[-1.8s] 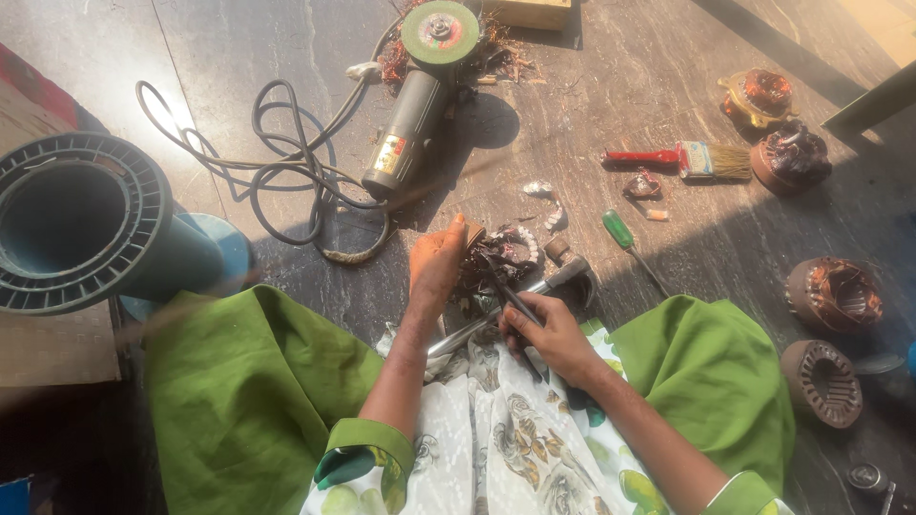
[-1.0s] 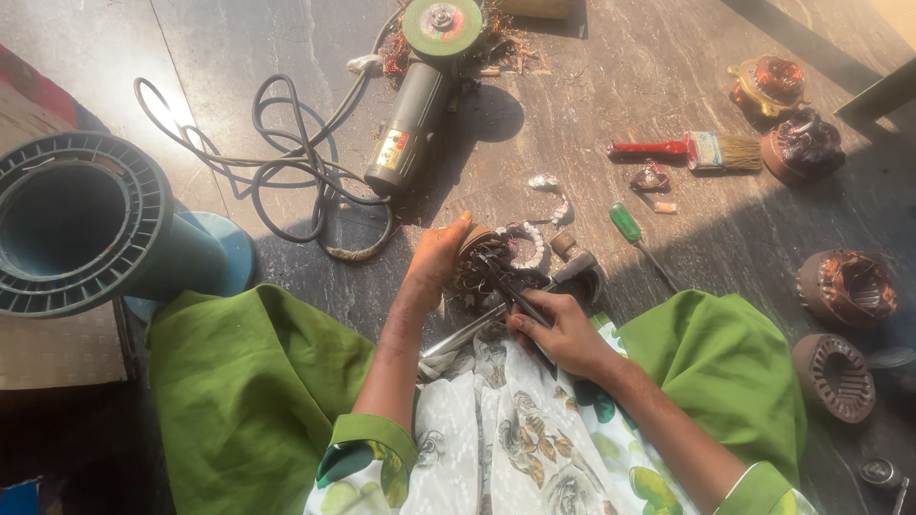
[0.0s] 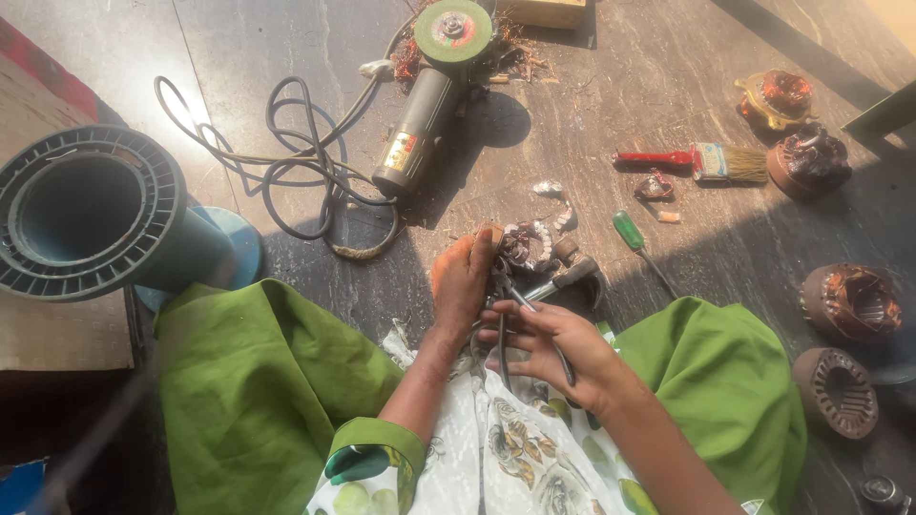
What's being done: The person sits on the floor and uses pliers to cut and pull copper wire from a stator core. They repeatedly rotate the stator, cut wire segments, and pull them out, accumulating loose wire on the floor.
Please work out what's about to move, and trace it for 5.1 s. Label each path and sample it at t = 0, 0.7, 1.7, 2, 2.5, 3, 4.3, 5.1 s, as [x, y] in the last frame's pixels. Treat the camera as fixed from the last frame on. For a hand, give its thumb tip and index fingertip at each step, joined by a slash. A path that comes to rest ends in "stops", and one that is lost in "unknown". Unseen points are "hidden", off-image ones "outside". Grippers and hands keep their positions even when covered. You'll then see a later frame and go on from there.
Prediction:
stator core with dark copper windings: [484, 269] [484, 268] [476, 275] [437, 272] [451, 254] [457, 257] [459, 258] [466, 251]
metal cutting pliers: [514, 306] [512, 309] [513, 305] [527, 328] [572, 255] [588, 242] [593, 250] [505, 317]
curved bundle of copper wire: hidden hidden hidden [488, 283] [561, 185] [602, 171] [678, 229] [678, 229]
left hand: [487, 233]/[489, 256] [481, 223]/[479, 262] [489, 226]/[482, 263] [448, 213]/[435, 235] [439, 204]/[437, 246] [445, 215]/[450, 251] [461, 226]/[448, 251] [470, 232]/[462, 238]
right hand: [524, 305]/[499, 308] [493, 334]/[507, 339] [512, 340]/[530, 331] [579, 343]/[568, 333] [547, 294]/[570, 288] [570, 272]/[588, 263] [591, 262]/[570, 236] [517, 367]/[479, 318]

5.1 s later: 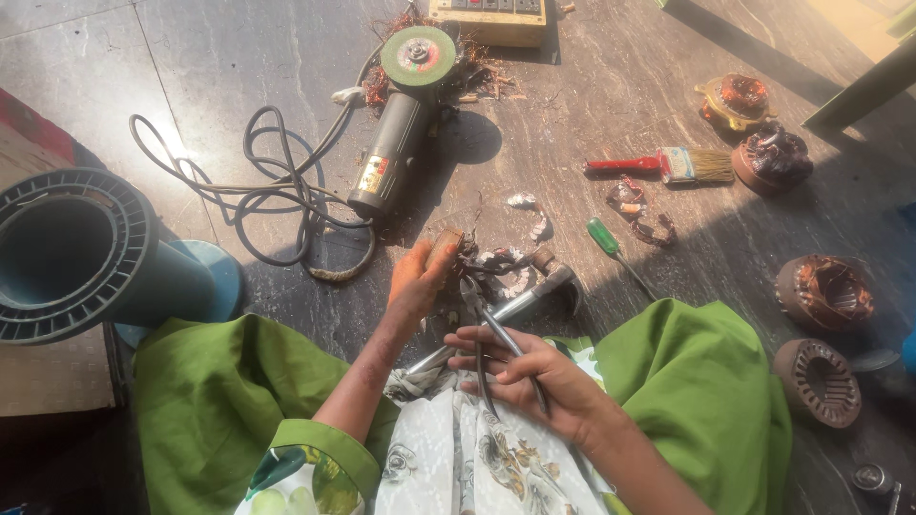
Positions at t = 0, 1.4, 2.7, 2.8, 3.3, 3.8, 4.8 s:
stator core with dark copper windings: [451, 266] [458, 272] [464, 270] [464, 270] [462, 270] [464, 276] [480, 269]
metal cutting pliers: [490, 329] [488, 309] [489, 306] [490, 308] [494, 304] [493, 309] [498, 325]
left hand: [453, 248]/[447, 254] [452, 249]/[450, 263] [463, 254]/[466, 268] [466, 252]/[462, 268] [462, 247]/[460, 266] [456, 248]/[457, 268] [450, 237]/[479, 273]
right hand: [505, 378]/[465, 332] [491, 328]/[469, 336] [484, 327]/[481, 332] [486, 325]/[483, 332] [488, 324]/[507, 303] [483, 322]/[488, 327] [495, 342]/[479, 340]

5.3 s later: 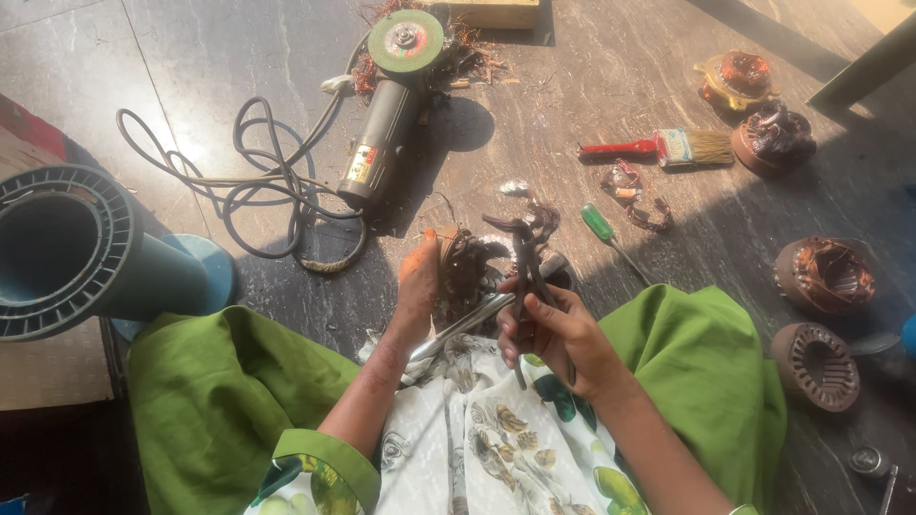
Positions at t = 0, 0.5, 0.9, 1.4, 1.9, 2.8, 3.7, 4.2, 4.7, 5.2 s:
stator core with dark copper windings: [457, 267] [456, 262] [461, 263] [461, 264] [461, 262] [463, 249] [451, 251] [436, 243] [439, 256] [442, 256]
metal cutting pliers: [531, 280] [520, 268] [570, 247] [616, 238] [583, 245] [498, 294] [507, 309] [590, 255] [496, 304] [495, 306]
dark strip of copper wire: [515, 226] [551, 233] [619, 228] [656, 224] [638, 232] stops
left hand: [428, 242]/[453, 259] [431, 236]/[451, 258] [438, 236]/[454, 265] [435, 238]/[453, 266] [440, 235]/[461, 257] [448, 242]/[463, 245] [413, 231]/[445, 234] [398, 222]/[429, 222] [397, 225]/[427, 233] [407, 224]/[433, 231]
right hand: [531, 298]/[501, 292] [520, 268]/[499, 263] [554, 258]/[569, 249] [621, 238]/[607, 210] [572, 262]/[556, 229] [516, 324]/[476, 297] [516, 339]/[501, 344] [584, 263]/[570, 254] [507, 301]/[488, 308] [511, 306]/[472, 306]

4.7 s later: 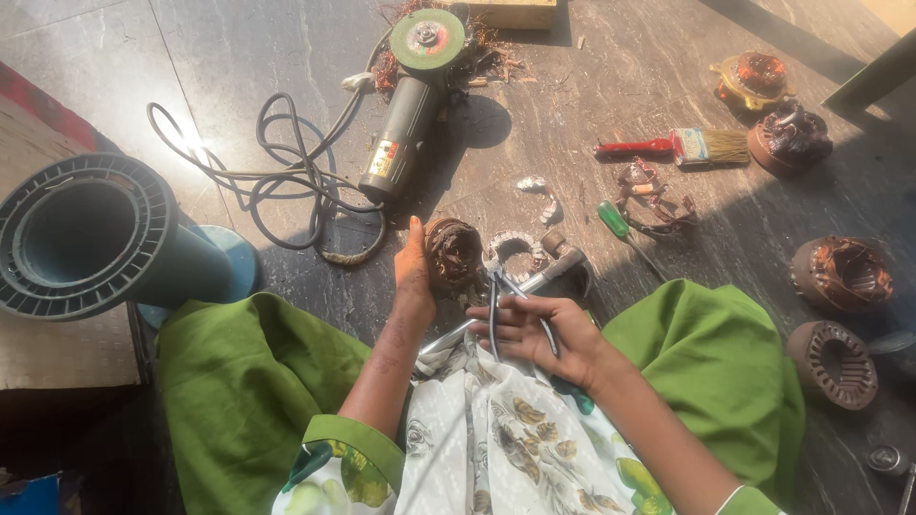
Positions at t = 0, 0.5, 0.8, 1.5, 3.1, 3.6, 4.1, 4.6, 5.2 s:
stator core with dark copper windings: [452, 253] [455, 253] [455, 253] [458, 254] [470, 252] [464, 252] [469, 252] [478, 240] [473, 244]
metal cutting pliers: [510, 300] [508, 302] [517, 298] [523, 305] [513, 287] stops
left hand: [411, 222]/[440, 230] [421, 221]/[446, 228] [421, 221]/[445, 229] [421, 221]/[449, 231] [434, 219]/[458, 235] [428, 220]/[453, 232] [434, 219]/[461, 229] [464, 228]/[475, 233] [464, 231]/[468, 233]

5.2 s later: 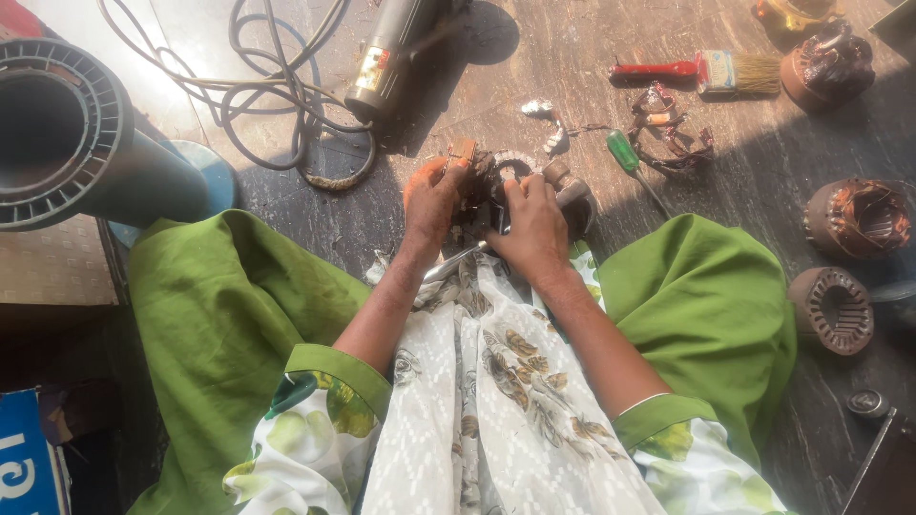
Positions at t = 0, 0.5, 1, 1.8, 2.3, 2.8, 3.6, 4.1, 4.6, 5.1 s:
stator core with dark copper windings: [471, 179] [471, 180] [469, 184] [470, 184] [468, 179] [471, 177] [474, 183] [461, 200] [470, 201] [473, 199]
metal cutting pliers: [505, 215] [535, 207] [526, 215] [502, 223] [497, 216] [497, 208] [506, 212] [491, 226] stops
left hand: [462, 163]/[466, 167] [463, 167]/[463, 167] [465, 168]/[468, 172] [463, 168]/[469, 165] [468, 166]/[469, 171] [467, 164]/[466, 175] [479, 173]/[468, 177] [444, 170]/[455, 180] [443, 158]/[474, 181] [444, 156]/[471, 183]
right hand: [491, 231]/[510, 188] [527, 197]/[528, 179] [528, 222]/[512, 214] [513, 271]/[484, 240] [510, 258]/[491, 244] [499, 255]/[489, 237] [492, 235]/[501, 225] [471, 254]/[478, 245] [477, 260]/[482, 246] [483, 257]/[488, 244]

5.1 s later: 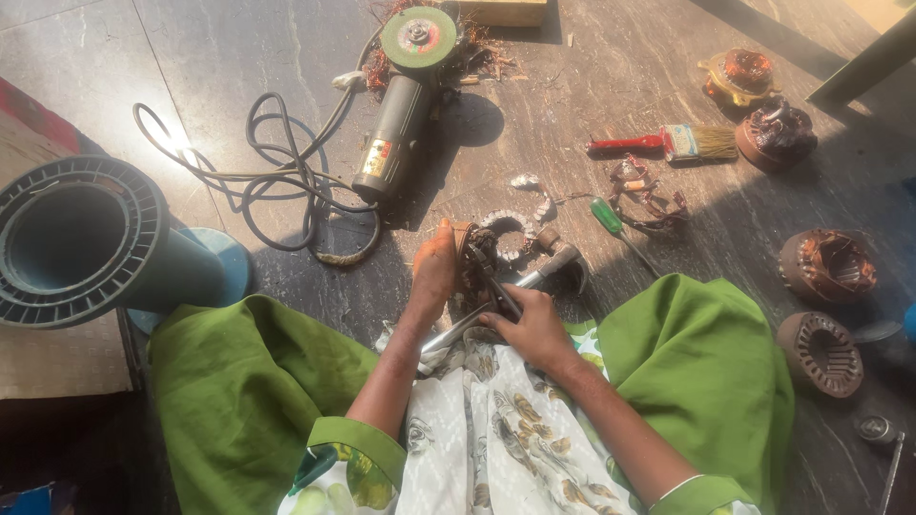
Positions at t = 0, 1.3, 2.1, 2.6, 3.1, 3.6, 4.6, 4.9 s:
metal cutting pliers: [499, 290] [505, 295] [506, 290] [521, 289] [505, 265] stops
left hand: [440, 222]/[467, 245] [483, 245]/[467, 250] [477, 241]/[465, 263] [438, 229]/[454, 237] [476, 248]/[462, 267] [469, 245]/[470, 265] [469, 253]/[471, 262] [470, 253]/[472, 265]
right hand: [483, 316]/[487, 303] [502, 308]/[484, 303] [509, 321]/[491, 303] [524, 323]/[512, 311] [481, 282]/[484, 276] [482, 286]/[494, 273] stops

